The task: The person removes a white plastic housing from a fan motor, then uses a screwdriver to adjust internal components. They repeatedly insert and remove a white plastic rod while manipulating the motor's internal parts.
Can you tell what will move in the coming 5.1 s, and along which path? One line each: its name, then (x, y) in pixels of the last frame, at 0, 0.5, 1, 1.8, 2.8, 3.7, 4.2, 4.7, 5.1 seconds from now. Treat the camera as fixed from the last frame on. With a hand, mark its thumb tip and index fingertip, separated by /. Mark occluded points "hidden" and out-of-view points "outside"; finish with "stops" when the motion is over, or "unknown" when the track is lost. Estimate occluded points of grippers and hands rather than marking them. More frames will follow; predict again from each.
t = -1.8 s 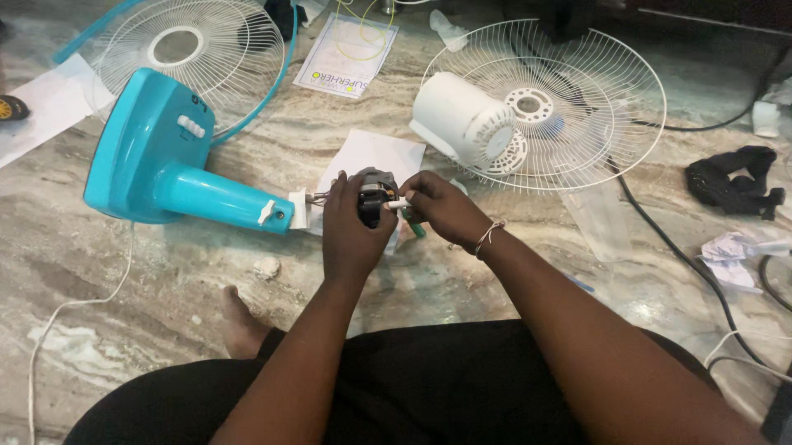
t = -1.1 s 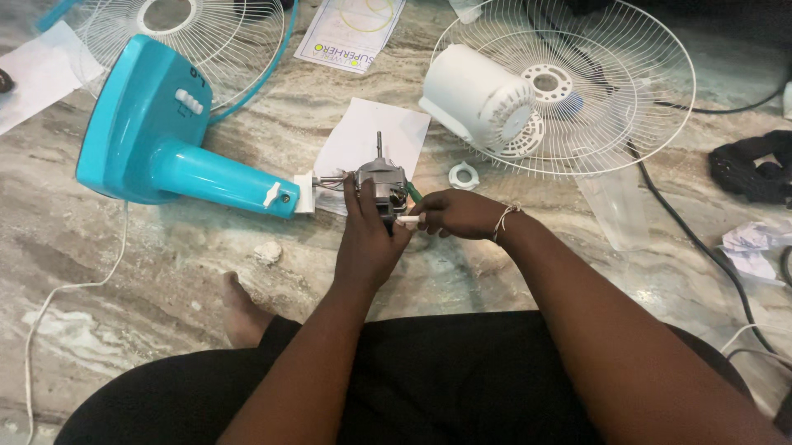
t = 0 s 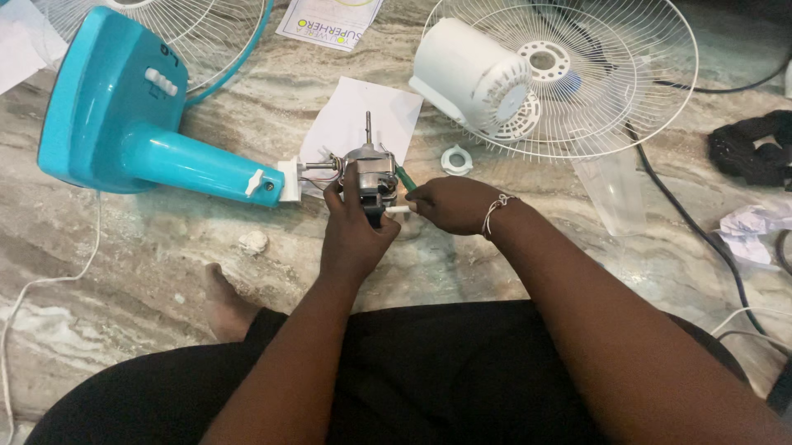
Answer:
metal fan motor: (370, 178) (373, 177) (369, 177) (367, 176) (357, 168) stops
green-handled screwdriver: (403, 178) (403, 178) (404, 178) (444, 171) (398, 181) stops
left hand: (387, 220)/(350, 160) (388, 220)/(352, 162) (388, 201)/(335, 172) (385, 219)/(337, 159) (373, 213)/(368, 160) (370, 205)/(309, 175) (380, 193)/(325, 171) (379, 186)/(340, 188) (376, 190)/(339, 186)
right hand: (411, 212)/(413, 210) (419, 222)/(423, 204) (414, 200)/(424, 201) (468, 188)/(463, 185) (422, 188)/(429, 193) (391, 203)/(406, 216) (394, 199)/(398, 214) (392, 204)/(403, 225) (394, 211)/(397, 224)

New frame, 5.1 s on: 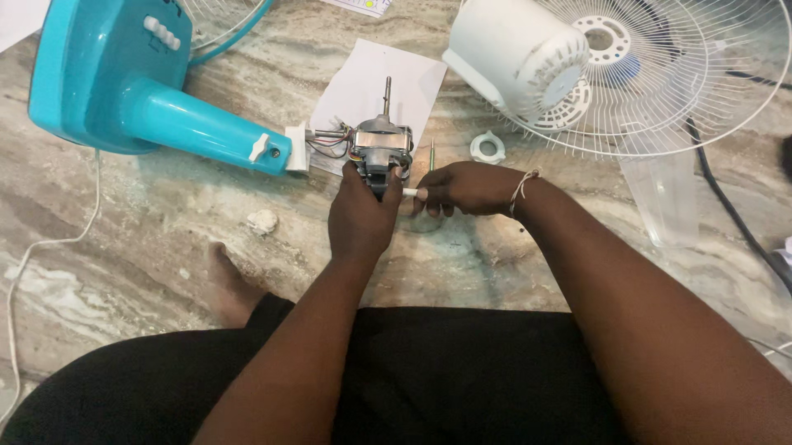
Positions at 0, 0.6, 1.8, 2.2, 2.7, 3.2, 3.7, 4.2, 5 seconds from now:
metal fan motor: (381, 148) (371, 149) stops
white plastic rod: (411, 193) (404, 195) (402, 195) (401, 196) (400, 196) (401, 199) (399, 198) stops
left hand: (400, 173)/(360, 168) (388, 172)/(352, 167) (387, 171)/(350, 173) (385, 175)/(351, 173) (384, 176)/(353, 173) (383, 178)/(352, 175) stops
right hand: (418, 197)/(419, 211) (405, 187)/(411, 213) (413, 179)/(414, 216) (411, 182)/(418, 219) (408, 188)/(415, 218) (411, 186)/(414, 215) (405, 199)/(415, 212) (407, 213)/(412, 198) (404, 185)/(408, 216)

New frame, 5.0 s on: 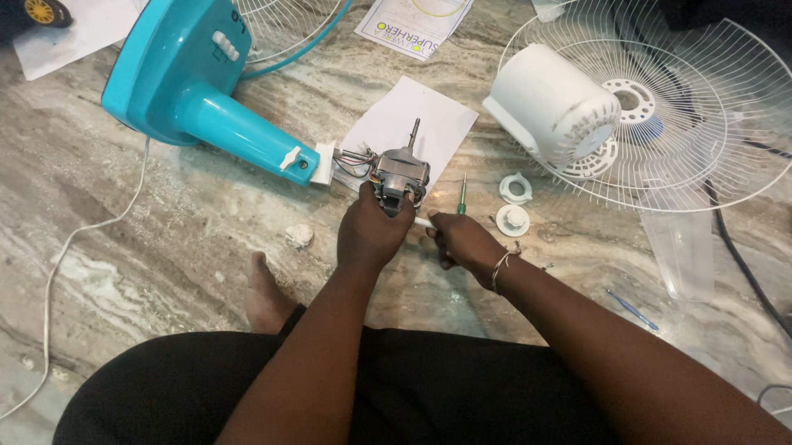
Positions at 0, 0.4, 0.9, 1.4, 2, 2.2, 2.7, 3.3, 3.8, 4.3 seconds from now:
metal fan motor: (401, 176) (408, 166) (412, 169) (410, 170) (416, 163) (423, 161) (422, 163) (425, 164) (422, 166) (421, 175)
white plastic rod: (423, 222) (435, 202) (441, 196) (436, 196) (442, 180) (458, 161) (454, 146) (460, 150) (455, 155) (450, 156)
turquoise fan base: (189, 87) (189, 87) (189, 87) (189, 87) (189, 87) (189, 87) (213, 78) (203, 85) (192, 83) (192, 91)
left hand: (410, 203)/(380, 194) (425, 177)/(389, 196) (425, 172)/(393, 203) (421, 174)/(391, 207) (435, 167)/(391, 193) (449, 164)/(396, 163) (439, 159)/(373, 110) (441, 156)/(428, 126) (431, 156)/(426, 126) (428, 160)/(431, 135)
right hand: (434, 210)/(435, 240) (448, 193)/(452, 218) (446, 209)/(454, 201) (447, 187)/(445, 222) (453, 179)/(454, 186) (467, 156)/(468, 173) (478, 127)/(469, 174) (484, 128)/(475, 167) (477, 133)/(473, 176) (467, 145)/(475, 180)

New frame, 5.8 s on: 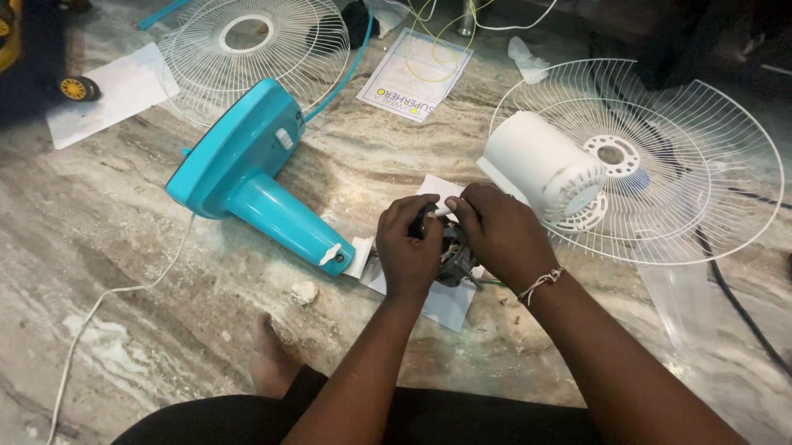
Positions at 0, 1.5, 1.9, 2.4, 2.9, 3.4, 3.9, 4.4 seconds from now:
left hand: (431, 217)/(433, 199) (411, 181)/(437, 202) (429, 197)/(436, 212) (425, 192)/(435, 208) stops
right hand: (448, 199)/(464, 211) (448, 202)/(450, 230) (447, 215)/(462, 223) (446, 191)/(455, 236) (450, 217)/(467, 216) (458, 228)/(453, 214) (443, 225)/(454, 206) (449, 219)/(454, 200)

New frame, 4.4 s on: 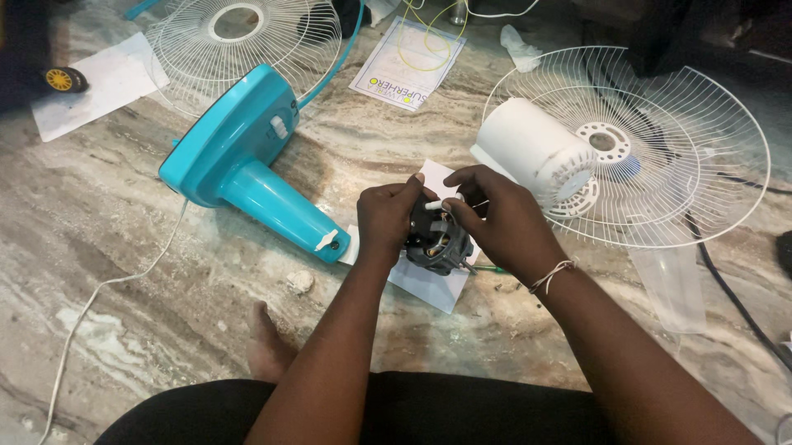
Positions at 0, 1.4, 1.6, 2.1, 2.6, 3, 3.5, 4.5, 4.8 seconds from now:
metal fan motor: (437, 240) (433, 243) (429, 253) (419, 271) (425, 257) (423, 248) (423, 241) (403, 227) (401, 225)
white plastic rod: (436, 205) (438, 213) (431, 235) (400, 319) (416, 298) (407, 277) (409, 247) (365, 218) (362, 215)
green-handled screwdriver: (490, 268) (490, 268) (500, 270) (518, 251) stops
left hand: (420, 176)/(430, 195) (417, 180)/(429, 202) (384, 196)/(412, 214) (360, 205)/(368, 238) (391, 261)/(394, 254) (399, 264)/(402, 240) (397, 229)/(390, 220) (363, 205)/(368, 210) (357, 203)/(366, 206)
right hand: (446, 206)/(452, 187) (515, 208)/(510, 205) (508, 254)/(506, 251) (429, 297)/(427, 249) (430, 293)/(433, 232) (429, 277)/(440, 225) (436, 231)/(447, 221) (531, 261)/(529, 256) (570, 258)/(569, 256)

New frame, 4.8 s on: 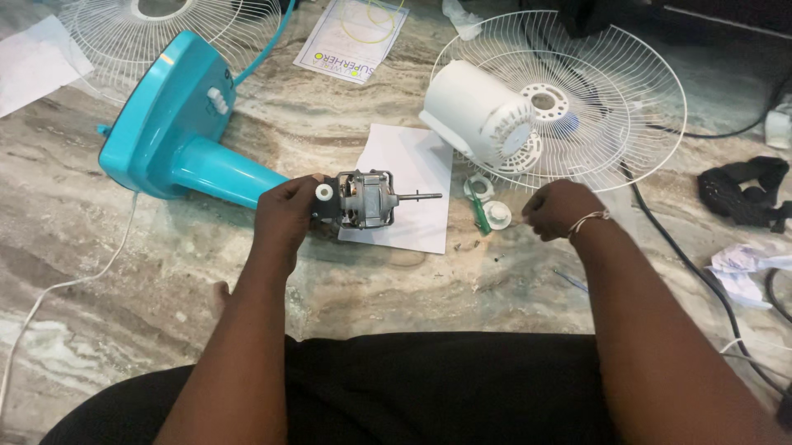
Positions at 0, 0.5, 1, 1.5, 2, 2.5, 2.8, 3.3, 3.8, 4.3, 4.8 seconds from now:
metal fan motor: (365, 199) (366, 202) (375, 206) (380, 212) (382, 210) (388, 205) (390, 203) (391, 203) (385, 202) (390, 202) (400, 193)
white plastic rod: (324, 192) (328, 190) (345, 199) (358, 212) (362, 220) (371, 212) (377, 206) (380, 203) (385, 204) (395, 193) (399, 167)
left hand: (318, 179)/(328, 183) (323, 174)/(330, 180) (336, 179)/(339, 180) (349, 190)/(346, 186) (354, 195)/(353, 188) (361, 190)/(358, 184) (363, 186)/(358, 181) (366, 183)/(359, 182) (370, 180)/(361, 184) (379, 177)/(371, 169) (389, 179)/(380, 157)
right hand: (527, 221)/(526, 219) (514, 264)/(514, 261) (507, 252)/(501, 244) (501, 237)/(503, 237) (491, 233)/(488, 231) (481, 241)/(478, 236) (478, 237)/(480, 231) (445, 209)/(459, 221) (386, 223)/(398, 201) (399, 210)/(410, 190) (416, 162)/(417, 161)

